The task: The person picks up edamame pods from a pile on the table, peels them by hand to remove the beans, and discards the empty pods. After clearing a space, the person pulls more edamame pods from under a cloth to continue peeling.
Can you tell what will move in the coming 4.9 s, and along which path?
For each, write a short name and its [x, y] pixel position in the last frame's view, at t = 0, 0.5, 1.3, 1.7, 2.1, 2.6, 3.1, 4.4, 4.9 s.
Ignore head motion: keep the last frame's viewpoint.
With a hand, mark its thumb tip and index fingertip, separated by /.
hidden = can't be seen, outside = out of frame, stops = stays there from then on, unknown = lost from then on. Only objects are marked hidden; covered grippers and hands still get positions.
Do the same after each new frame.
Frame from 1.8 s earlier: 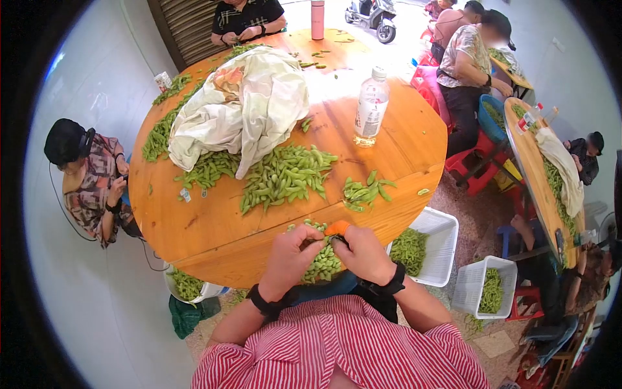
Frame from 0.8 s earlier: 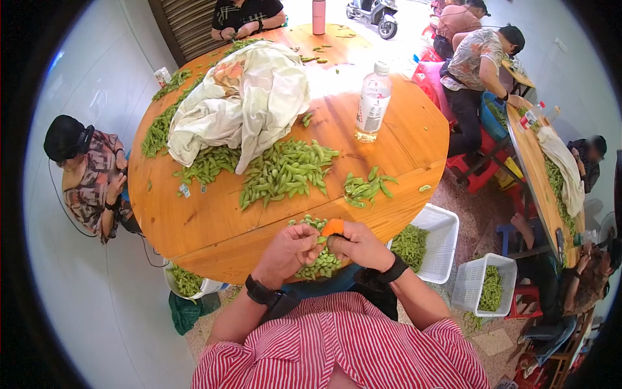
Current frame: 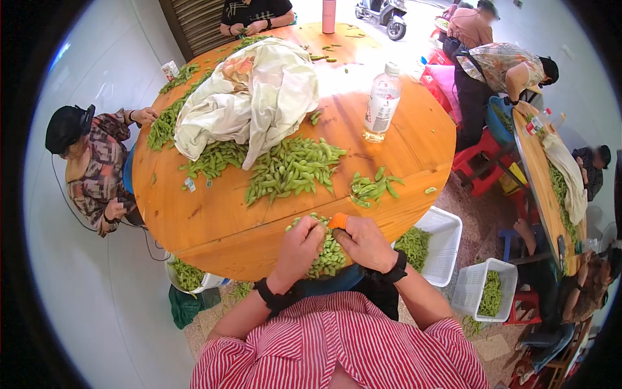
green edamame pod: [328, 230] [323, 231] [327, 226] [339, 213] hidden hidden hidden hidden hidden
left hand: [322, 227]/[322, 234] [317, 218]/[323, 227] [325, 226]/[327, 217] [316, 226]/[316, 216] [292, 192]/[289, 186] [279, 184]/[276, 183] [320, 222]/[321, 215] [327, 231]/[327, 227] [320, 224]/[324, 227]
right hand: [337, 233]/[337, 229] [335, 232]/[331, 228] [333, 233]/[339, 231] [346, 216]/[356, 218] [377, 197]/[379, 191] [347, 220]/[350, 216] [336, 222]/[334, 219] [338, 223]/[340, 226] [333, 230]/[332, 233]

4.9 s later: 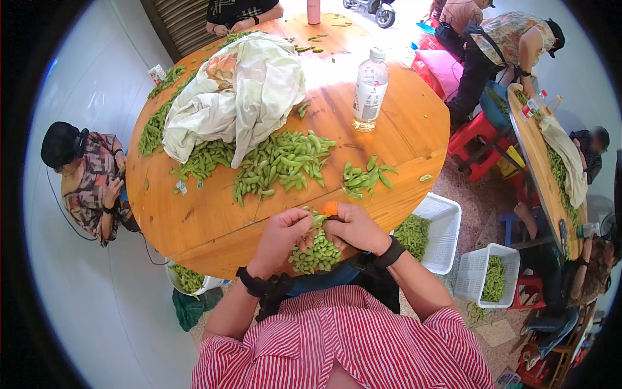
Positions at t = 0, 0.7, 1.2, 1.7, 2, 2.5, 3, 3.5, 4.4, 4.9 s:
left hand: [311, 219]/[315, 223] [320, 222]/[316, 215] [312, 220]/[312, 215] [306, 228]/[313, 216] [307, 230]/[313, 217] [306, 219]/[308, 209] [286, 190]/[280, 184] [311, 212]/[313, 211] [319, 224]/[317, 219] [313, 218]/[315, 220]
right hand: [325, 224]/[324, 228] [324, 218]/[327, 226] [323, 214]/[326, 223] [322, 219]/[332, 220] [327, 214]/[339, 216] [376, 172]/[374, 167] [338, 211]/[334, 204] [329, 211]/[332, 209] [329, 218]/[337, 216] [330, 218]/[322, 213]

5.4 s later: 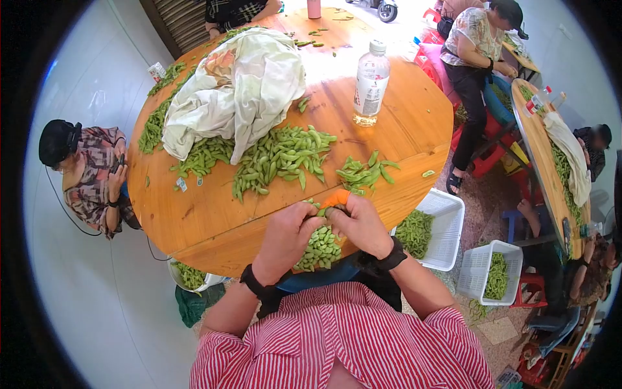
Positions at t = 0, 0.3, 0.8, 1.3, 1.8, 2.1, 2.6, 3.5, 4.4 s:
green edamame pod: [321, 213] [319, 209] [323, 212] [321, 215] [323, 213] [323, 210] [308, 206] [318, 213] hidden
left hand: [320, 217]/[312, 215] [312, 210]/[318, 213] [317, 213]/[321, 215] [322, 221]/[319, 216] [321, 218]/[326, 214] [317, 211]/[325, 213] [303, 200]/[312, 203] [313, 207]/[316, 204] [309, 219]/[313, 212]
right hand: [329, 214]/[325, 212] [329, 213]/[323, 210] [331, 211]/[330, 207] [332, 214]/[333, 213] [331, 211]/[327, 212] [332, 208]/[327, 212] [355, 180]/[356, 174] [323, 219]/[328, 210] [338, 196]/[346, 191]

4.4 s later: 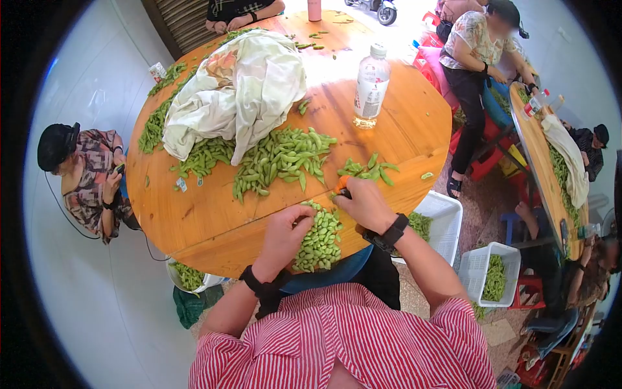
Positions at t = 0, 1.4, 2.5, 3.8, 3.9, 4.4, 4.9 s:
left hand: [309, 220]/[313, 213] [315, 221]/[315, 214] [319, 210]/[318, 202] [317, 219]/[315, 215] [317, 218]/[315, 214] [315, 214]/[315, 214] [320, 213]/[319, 209]
right hand: [339, 197]/[346, 193] [368, 180]/[374, 172] [332, 209]/[329, 198] [333, 213]/[340, 214] [332, 214]/[337, 215] [332, 216]/[336, 218] [335, 211]/[340, 212]

